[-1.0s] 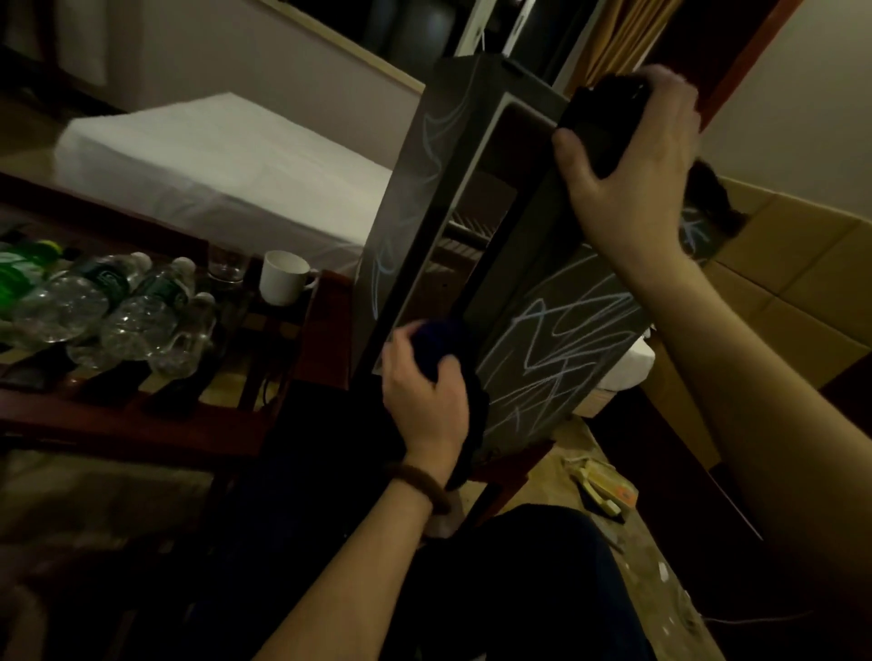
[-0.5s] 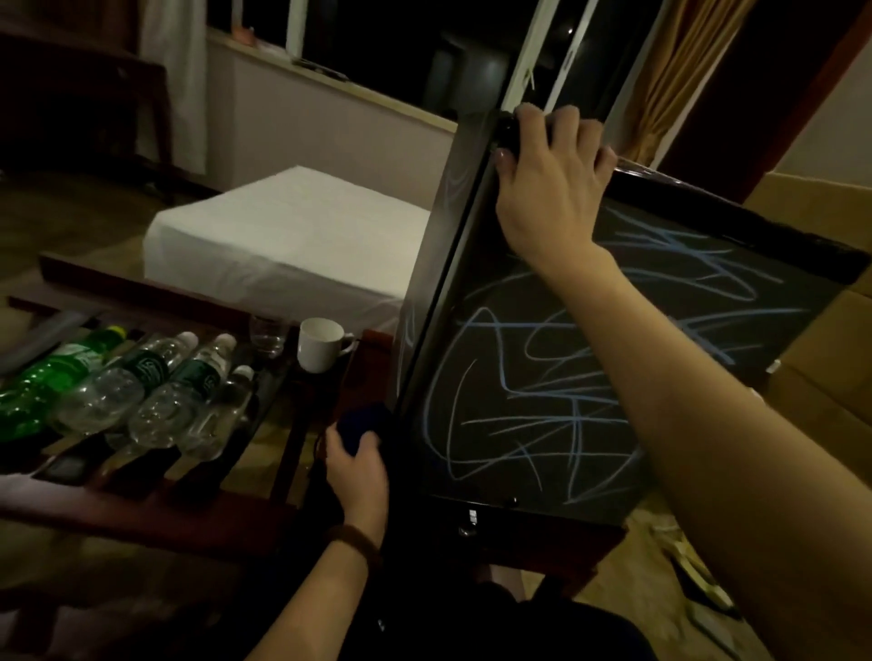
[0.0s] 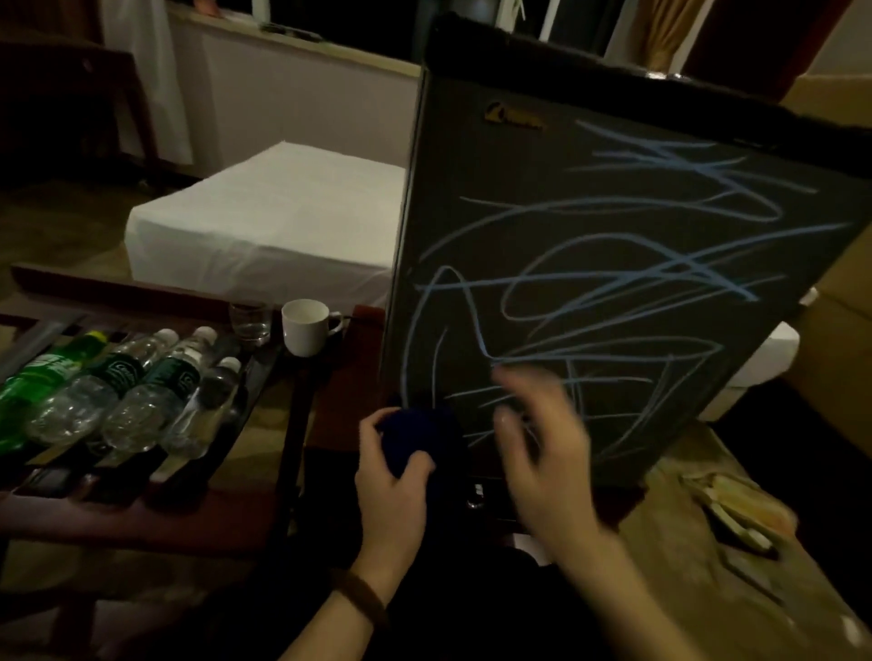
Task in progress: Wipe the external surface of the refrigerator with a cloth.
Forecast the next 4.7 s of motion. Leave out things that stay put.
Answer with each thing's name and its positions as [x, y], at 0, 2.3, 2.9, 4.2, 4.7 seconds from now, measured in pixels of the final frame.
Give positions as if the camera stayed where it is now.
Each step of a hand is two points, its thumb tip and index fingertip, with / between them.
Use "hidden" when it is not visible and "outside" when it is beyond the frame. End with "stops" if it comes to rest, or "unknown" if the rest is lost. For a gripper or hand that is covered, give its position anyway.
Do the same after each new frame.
dark blue cloth: [422, 447] [501, 457] [531, 454] [463, 453] [517, 470]
left hand: [425, 447]/[409, 407] [394, 445]/[413, 436] [413, 425]/[431, 418] [430, 403]/[447, 397] [409, 405]/[424, 397]
right hand: [487, 412]/[485, 359] [534, 440]/[569, 451] [576, 435]/[603, 455] [452, 424]/[482, 452] [455, 490]/[451, 450]

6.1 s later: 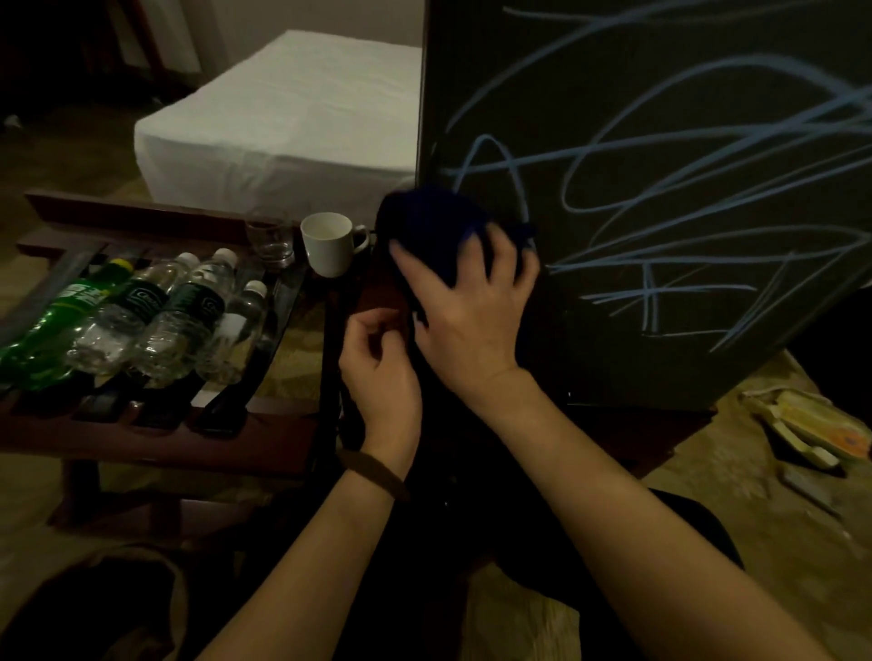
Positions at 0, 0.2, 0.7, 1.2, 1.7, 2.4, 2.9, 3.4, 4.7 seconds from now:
dark blue cloth: [436, 238] [458, 324] [615, 239] [714, 229] [668, 277] outside [796, 276] [706, 365] [837, 210]
left hand: [387, 329]/[398, 313] [390, 322]/[400, 308] [451, 311]/[465, 297] [499, 325]/[522, 315] [555, 303]/[586, 294] [639, 304]/[645, 295] [673, 328]/[696, 303] [660, 321]/[700, 313] [597, 291]/[640, 281]
right hand: [429, 280]/[407, 236] [441, 356]/[427, 327] [559, 272]/[585, 217] [639, 252]/[705, 200] [618, 302]/[665, 244] [773, 226]/[869, 164] [724, 294]/[784, 254] [642, 384]/[701, 347] [791, 177]/outside

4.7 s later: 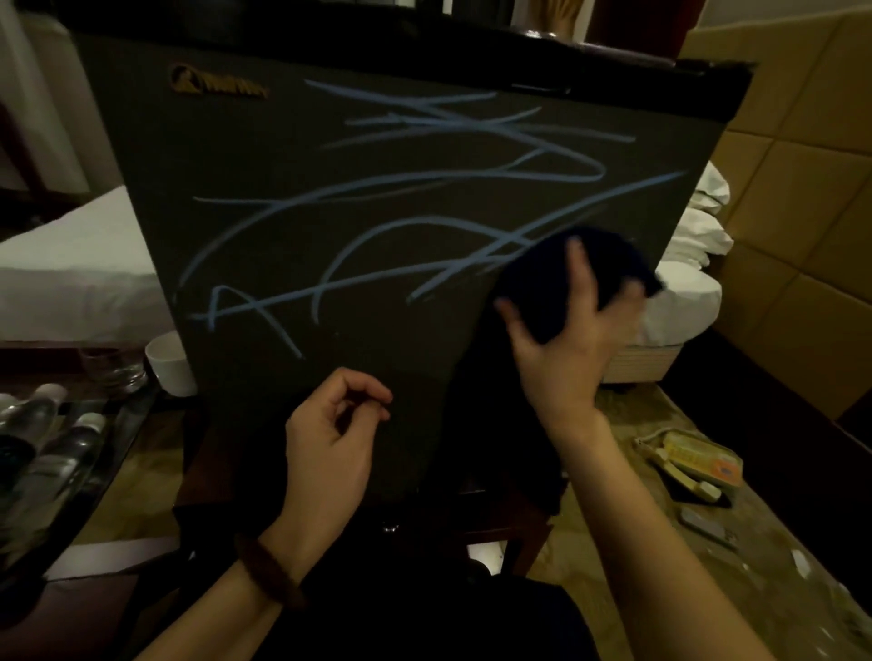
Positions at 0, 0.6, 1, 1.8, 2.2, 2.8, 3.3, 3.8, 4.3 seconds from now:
dark blue cloth: [538, 313] [597, 263] [541, 291] [518, 278] [426, 287] [296, 328] [249, 367] [272, 337] [311, 226]
left hand: [371, 400]/[391, 391] [377, 293]/[401, 287] [385, 297]/[405, 288] [252, 245]/[264, 217] [183, 265]/[201, 243] [111, 317]/[125, 289] [86, 311]/[74, 273] [109, 296]/[101, 273] [159, 236]/[155, 201]
right hand: [499, 292]/[574, 235] [637, 160]/[682, 129] [520, 276]/[528, 214] [530, 204]/[570, 178] [403, 287]/[430, 218] [265, 359]/[260, 295] [206, 414]/[199, 352] [218, 382]/[198, 334] [249, 226]/[265, 159]

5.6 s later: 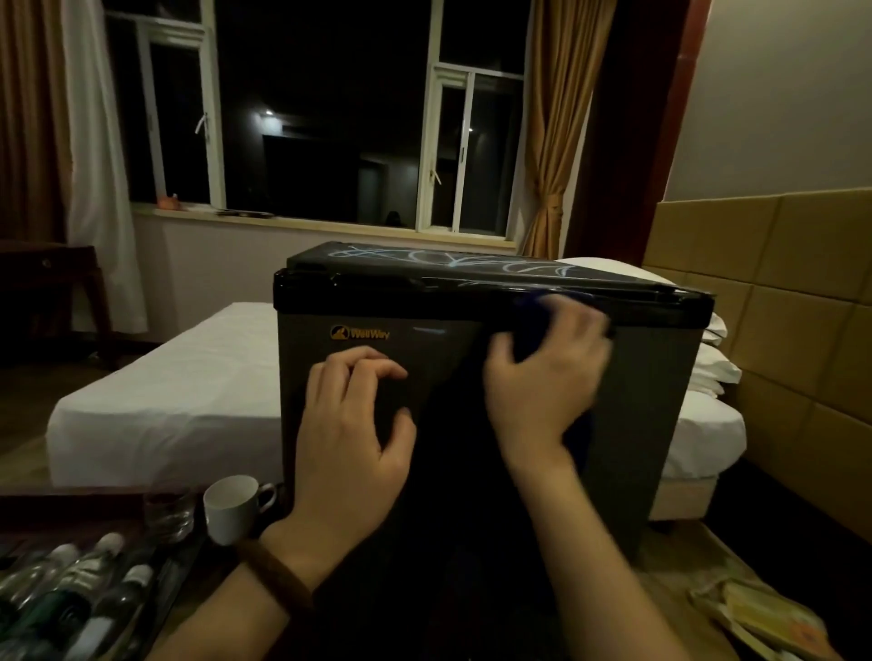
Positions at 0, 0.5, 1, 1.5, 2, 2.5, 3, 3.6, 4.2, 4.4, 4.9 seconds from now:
dark blue cloth: [531, 361] [568, 392] [514, 396] [626, 529] [690, 487] [764, 332] [619, 333] [693, 316] [583, 294] [328, 316] [302, 264]
left hand: [407, 403]/[401, 371] [371, 389]/[369, 365] [337, 406]/[337, 380] [407, 429]/[411, 391] [514, 331]/[506, 303] [479, 226]/[490, 205] [432, 225]/[445, 191] [394, 237]/[407, 200] [273, 239]/[296, 189] [259, 237]/[283, 189] [263, 227]/[278, 178]
right hand: [508, 325]/[545, 296] [578, 324]/[620, 298] [497, 375]/[521, 335] [593, 380]/[618, 328] [649, 344]/[659, 295] [688, 256]/[679, 233] [555, 273]/[564, 275] [504, 321]/[521, 283] [412, 340]/[411, 296] [345, 305]/[353, 284] [255, 283]/[279, 246]

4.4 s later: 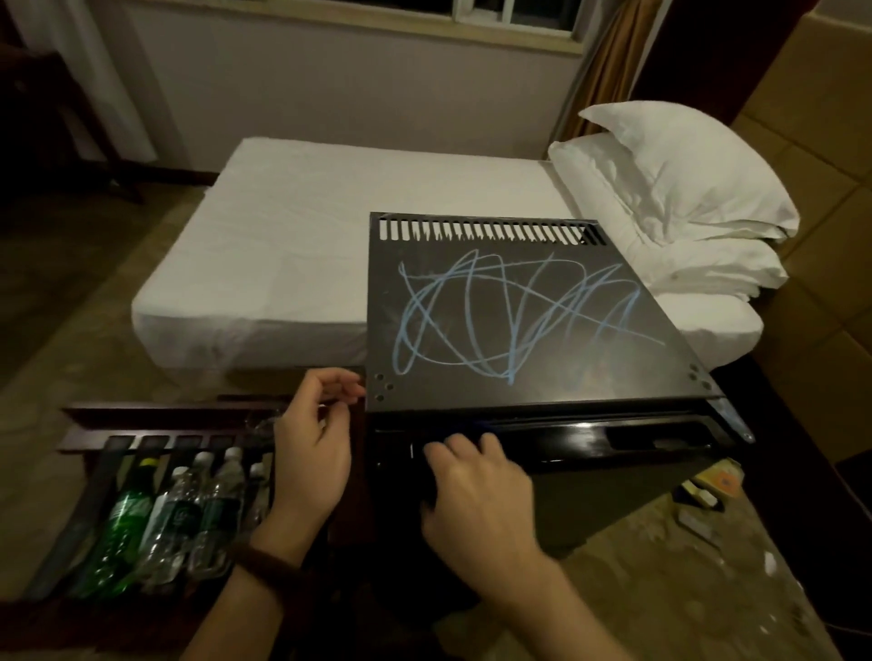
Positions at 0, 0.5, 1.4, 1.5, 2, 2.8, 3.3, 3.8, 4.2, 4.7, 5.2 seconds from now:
dark blue cloth: [416, 518] [390, 471] [777, 507] [771, 493] [772, 466] [734, 412] [783, 328] [650, 344] [650, 366] [652, 376] [639, 375]
left hand: [339, 398]/[361, 381] [345, 406]/[359, 389] [618, 399]/[650, 391] [654, 400]/[685, 395] [655, 396]/[654, 391] [643, 395]/[636, 387] [615, 362]/[638, 348] [514, 334]/[537, 317] [522, 315]/[538, 308] [528, 320]/[542, 313] [515, 339]/[514, 336]
right hand: [426, 492]/[429, 462] [358, 501]/[367, 447] [757, 468]/[750, 415] [736, 464]/[717, 408] [763, 471]/[729, 426] [696, 360]/[677, 349] [758, 260]/[739, 231] [636, 378]/[635, 312] [643, 391]/[638, 349] [625, 393]/[614, 358] [604, 393]/[589, 363]

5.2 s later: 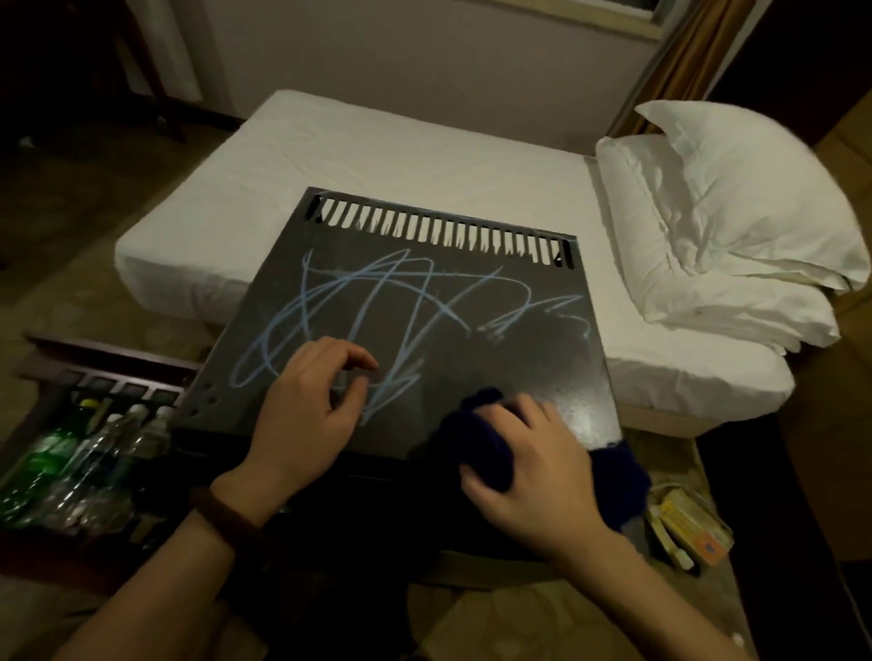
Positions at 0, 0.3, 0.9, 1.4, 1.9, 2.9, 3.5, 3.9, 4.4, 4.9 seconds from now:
dark blue cloth: [511, 450] [459, 383] [431, 382] [399, 367] [348, 338] [374, 324] [405, 304] [453, 376] [460, 379] [466, 394]
left hand: [366, 374]/[372, 369] [272, 377]/[279, 362] [245, 360]/[252, 337] [210, 353]/[220, 329] [180, 363]/[189, 335] [228, 354]/[227, 327] [301, 357]/[288, 335] [311, 355]/[297, 326] stops
right hand: [454, 465]/[460, 419] [351, 351]/[372, 319] [323, 384]/[332, 342] [277, 367]/[292, 328] [219, 329]/[236, 289] [270, 297]/[295, 274] [310, 272]/[333, 252] [374, 360]/[386, 322] [404, 376]/[408, 334] [417, 393]/[423, 348]

